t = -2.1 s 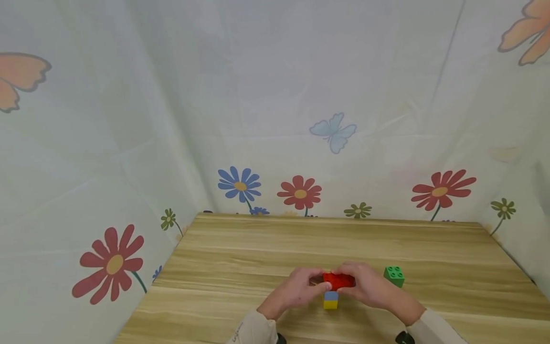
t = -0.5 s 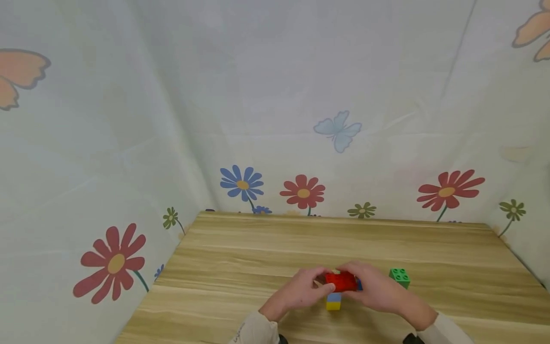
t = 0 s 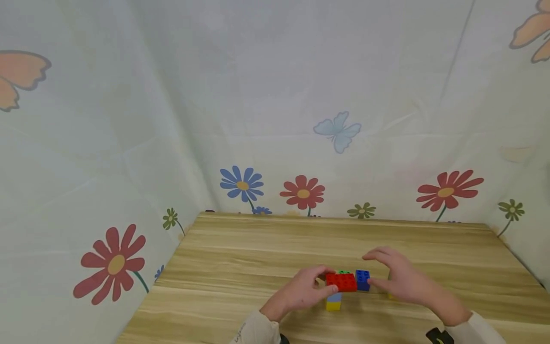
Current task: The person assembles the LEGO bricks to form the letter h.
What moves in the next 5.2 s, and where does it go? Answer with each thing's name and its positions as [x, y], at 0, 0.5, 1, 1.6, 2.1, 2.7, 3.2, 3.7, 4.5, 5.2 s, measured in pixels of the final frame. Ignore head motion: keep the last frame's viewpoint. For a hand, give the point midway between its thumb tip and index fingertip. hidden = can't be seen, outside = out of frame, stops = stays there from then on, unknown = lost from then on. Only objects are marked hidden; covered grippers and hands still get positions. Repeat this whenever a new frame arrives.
light blue and yellow brick stack: [333, 302] [334, 304] [333, 304] [334, 305] [333, 306] [333, 307] [333, 307] [334, 310] [332, 315] [331, 314]
green and yellow brick stack: [399, 281] [399, 281] [397, 284] [398, 284] [398, 284] [395, 287] [391, 292] [384, 299] [369, 303] [361, 304]
left hand: [331, 277] [335, 278] [337, 281] [337, 282] [339, 283] [342, 281] [342, 284] [343, 287] stops
right hand: [356, 268] [374, 266] [378, 272] [383, 279] [383, 282] [382, 285] [378, 290] [372, 296] [356, 296] [348, 300]

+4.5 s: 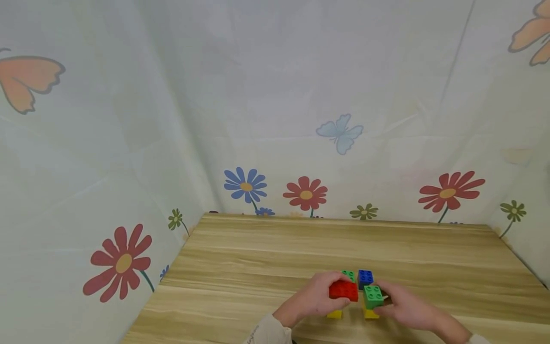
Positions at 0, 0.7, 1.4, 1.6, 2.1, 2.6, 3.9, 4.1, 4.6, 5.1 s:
green and yellow brick stack: [372, 301] [363, 302] [357, 305] [357, 305] [357, 306] [354, 307] stops
right hand: [359, 295] [351, 299] [345, 299] [343, 298] [344, 300] [342, 302] stops

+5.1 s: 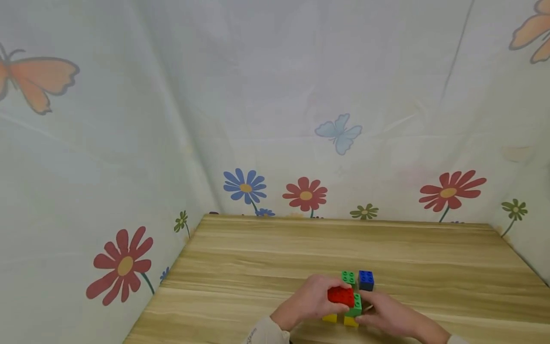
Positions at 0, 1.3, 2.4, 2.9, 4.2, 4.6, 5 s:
left hand: [344, 296] [343, 295] [333, 294] [332, 293] [332, 298] stops
right hand: [342, 306] [349, 306] [365, 279] [358, 275] stops

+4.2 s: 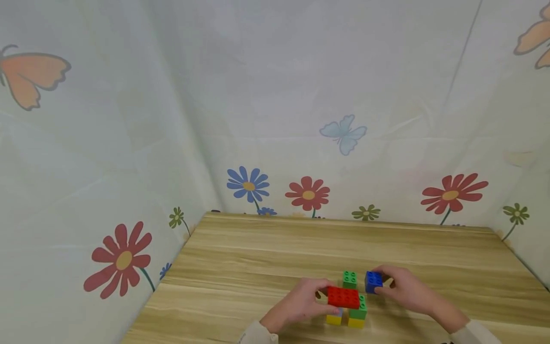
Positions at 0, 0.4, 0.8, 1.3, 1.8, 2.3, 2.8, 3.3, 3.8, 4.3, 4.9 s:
long red LEGO brick: [344, 297] [343, 296] [343, 297] [343, 297] [342, 300] [344, 297] [346, 294] [341, 292] [337, 286] stops
light blue and yellow brick stack: [334, 317] [334, 318] [334, 317] [334, 318] [334, 316] [334, 314] [334, 312] [330, 309] [326, 304] stops
green and yellow brick stack: [358, 313] [357, 314] [357, 313] [357, 314] [357, 315] [356, 313] [356, 312] [352, 310] [347, 306] stops
dark blue square LEGO brick: [374, 282] [375, 282] [374, 281] [361, 283] [349, 285] [341, 285] [338, 283] [334, 280] [329, 275] stops
left hand: [334, 299] [334, 298] [331, 301] [330, 302] [331, 300] [331, 298] [330, 296] [327, 292] [324, 287] [323, 286] unknown
right hand: [363, 279] [363, 279] [363, 277] [349, 278] [337, 280] [329, 280] [327, 279] [323, 277] [319, 274] stops

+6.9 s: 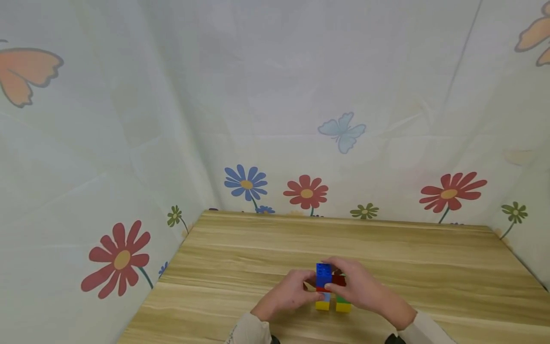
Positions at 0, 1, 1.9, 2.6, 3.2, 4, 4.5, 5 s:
green square LEGO brick: hidden [349, 279] [349, 277] [351, 271] [357, 258] [340, 255] [332, 259] [329, 259]
right hand: [315, 273] [343, 266] [338, 275] [341, 270] [346, 256] [330, 251] [321, 253] [318, 255]

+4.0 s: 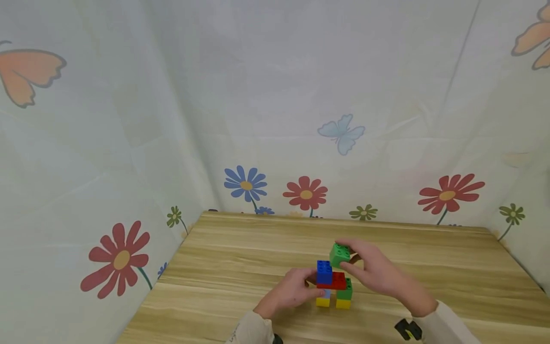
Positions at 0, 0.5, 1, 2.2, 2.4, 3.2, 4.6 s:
green square LEGO brick: [339, 255] [331, 259] [328, 260] stops
right hand: [329, 251] [320, 254] [317, 255] [315, 258] stops

